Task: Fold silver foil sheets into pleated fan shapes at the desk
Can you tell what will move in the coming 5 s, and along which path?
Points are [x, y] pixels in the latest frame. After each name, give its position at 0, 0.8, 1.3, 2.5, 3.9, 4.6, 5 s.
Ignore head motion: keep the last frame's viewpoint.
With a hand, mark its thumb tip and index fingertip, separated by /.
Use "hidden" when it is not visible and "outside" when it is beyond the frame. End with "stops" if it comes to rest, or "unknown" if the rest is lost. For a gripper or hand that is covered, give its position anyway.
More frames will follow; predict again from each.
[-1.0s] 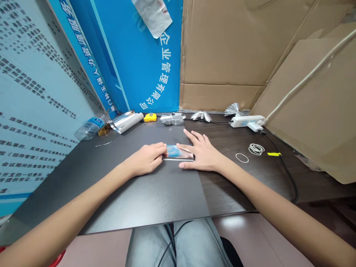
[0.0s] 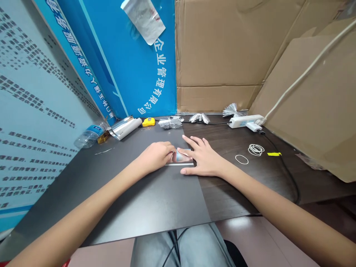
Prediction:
silver foil sheet: [178, 156] [180, 157] [179, 156] [177, 149] [174, 150] [178, 146] [174, 142]
left hand: [170, 153]/[173, 157] [172, 156]/[173, 161] [177, 155]/[174, 155] [174, 143]/[174, 149] [166, 137]/[163, 152] [179, 147]/[179, 153] [176, 145]/[177, 148]
right hand: [181, 174]/[177, 150] [190, 169]/[186, 150] [195, 162]/[191, 151] [181, 136]/[180, 139] [178, 141]/[180, 139] [184, 142]/[178, 139] [180, 148]/[171, 143]

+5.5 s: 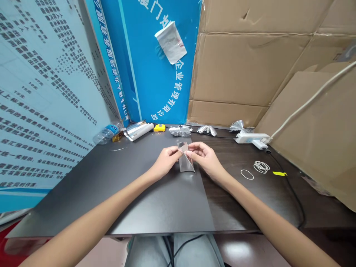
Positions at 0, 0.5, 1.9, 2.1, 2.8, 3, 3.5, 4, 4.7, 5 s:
left hand: [186, 149]/[187, 156] [186, 150]/[184, 142] [187, 152]/[187, 152] [187, 152]/[187, 151] [187, 152]/[187, 151] [186, 151]/[186, 151] [185, 149]/[185, 150] [186, 148]/[183, 151] [183, 146]/[181, 149] [183, 147]/[180, 149]
right hand: [187, 153]/[189, 148] [191, 148]/[190, 147] [191, 151]/[190, 150] [191, 151]/[190, 150] [190, 151]/[190, 152] [190, 151]/[190, 150] [194, 149]/[194, 149] [190, 150]/[189, 152] [189, 152]/[189, 155] [189, 152]/[188, 156]

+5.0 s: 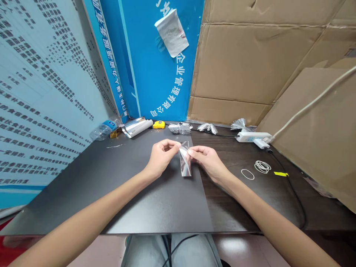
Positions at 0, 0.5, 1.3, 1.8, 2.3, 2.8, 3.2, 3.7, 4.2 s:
silver foil sheet: [185, 160] [187, 159] [188, 154] [193, 153] [188, 145] stops
left hand: [182, 145]/[180, 147] [181, 144]/[179, 146] [181, 143]/[178, 145] [183, 156]/[188, 149] [182, 146]/[184, 145] [184, 148]/[185, 145] stops
right hand: [189, 151]/[187, 154] [188, 151]/[188, 155] [187, 152]/[188, 156] [193, 154]/[190, 152] [189, 150]/[189, 153] [192, 148]/[196, 154] [195, 146]/[199, 152] [205, 140]/[202, 143] [198, 143]/[197, 148]

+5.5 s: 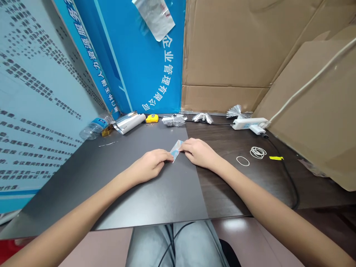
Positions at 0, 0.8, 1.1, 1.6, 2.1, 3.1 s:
silver foil sheet: [176, 151] [173, 151] [173, 151] [177, 145] [175, 147] [175, 138]
left hand: [161, 161]/[174, 162] [162, 171]/[175, 165] [161, 170]/[175, 166] [173, 153]/[174, 153] [174, 134]/[173, 143] [177, 140]/[175, 139]
right hand: [186, 151]/[178, 153] [184, 153]/[177, 151] [186, 145]/[180, 145] [188, 139]/[182, 140] [188, 130]/[189, 138] [181, 135]/[185, 131]

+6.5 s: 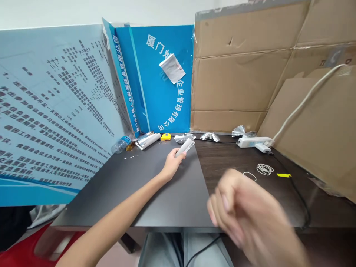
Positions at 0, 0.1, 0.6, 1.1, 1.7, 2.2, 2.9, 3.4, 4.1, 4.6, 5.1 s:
silver foil sheet: [185, 148] [184, 147] [187, 148] [189, 153] [186, 160] [189, 160] [189, 162] [192, 165] stops
left hand: [185, 152]/[185, 150] [186, 151]/[185, 150] [189, 153]/[188, 152] [188, 155]/[187, 150] [187, 149]/[187, 144] [189, 150]/[188, 147] [193, 154]/[191, 150] [191, 152]/[189, 149] [190, 151]/[189, 151] [191, 153]/[190, 150] [189, 151]/[189, 154]
right hand: [218, 176]/[217, 201] [205, 156]/[210, 176] [191, 149]/[193, 149] [190, 151]/[193, 147] [186, 158]/[188, 151] [186, 157]/[189, 152] [191, 150]/[191, 152] [191, 152]/[190, 152] stops

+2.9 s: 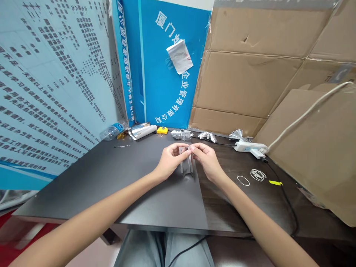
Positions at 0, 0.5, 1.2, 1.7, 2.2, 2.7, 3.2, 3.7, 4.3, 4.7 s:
left hand: [192, 152]/[189, 147] [190, 149]/[187, 146] [189, 149]/[187, 148] [190, 150]/[188, 148] [188, 148]/[186, 151] [186, 147]/[185, 151] [184, 146]/[183, 149] [182, 145]/[181, 148] [179, 144]/[178, 146] [179, 143]/[178, 145]
right hand: [190, 147]/[189, 150] [190, 149]/[188, 149] [189, 148]/[189, 149] [188, 149]/[188, 151] [188, 150]/[187, 152] [187, 151]/[188, 153] [187, 152]/[187, 154] [188, 152]/[186, 155] [186, 153]/[187, 157] [187, 153]/[188, 158]

